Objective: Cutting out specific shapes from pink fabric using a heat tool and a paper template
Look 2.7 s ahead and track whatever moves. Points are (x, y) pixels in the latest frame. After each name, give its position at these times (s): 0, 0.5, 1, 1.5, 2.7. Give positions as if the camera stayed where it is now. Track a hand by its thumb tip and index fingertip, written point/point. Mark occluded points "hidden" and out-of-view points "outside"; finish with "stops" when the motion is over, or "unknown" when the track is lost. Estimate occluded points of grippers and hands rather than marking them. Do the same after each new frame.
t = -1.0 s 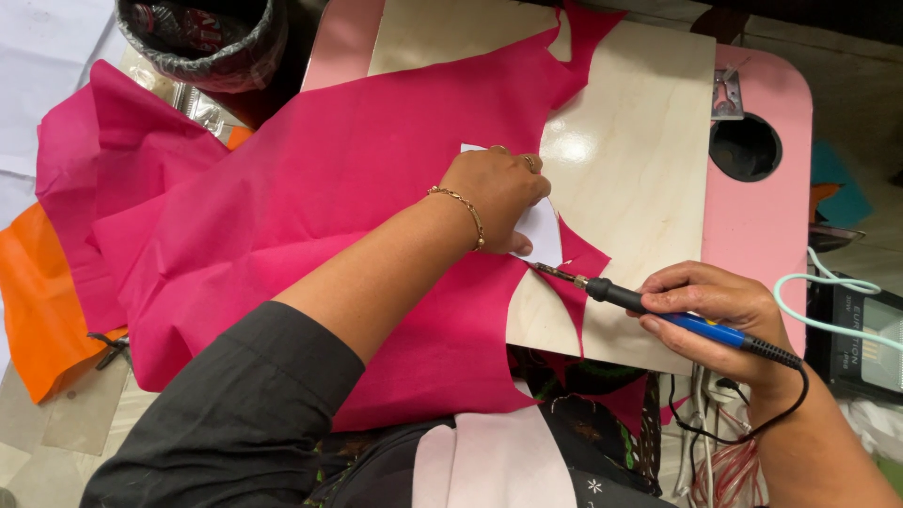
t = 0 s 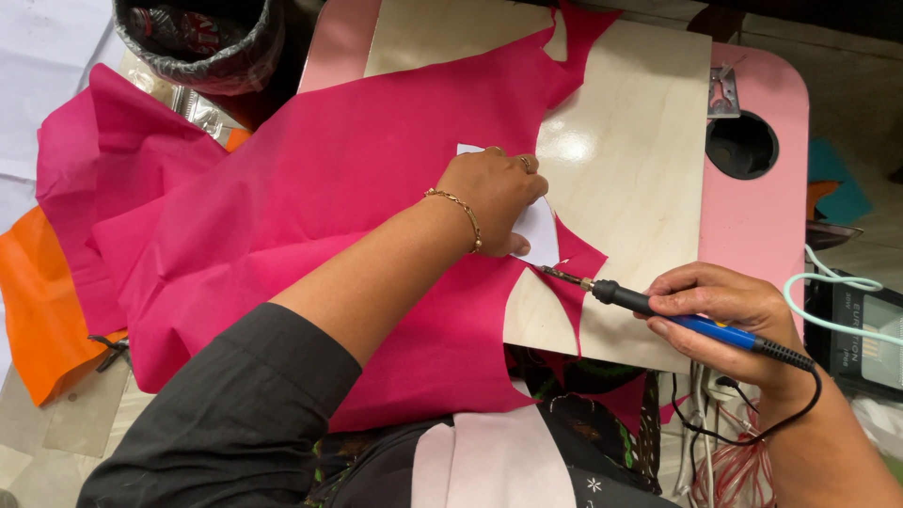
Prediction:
blue and black soldering iron: (672, 313) (676, 314) (678, 314) (686, 316) (696, 323)
right hand: (657, 330)/(652, 313) (660, 328)/(656, 314) (662, 331)/(658, 317) (671, 332)/(666, 318) (680, 340)/(677, 326)

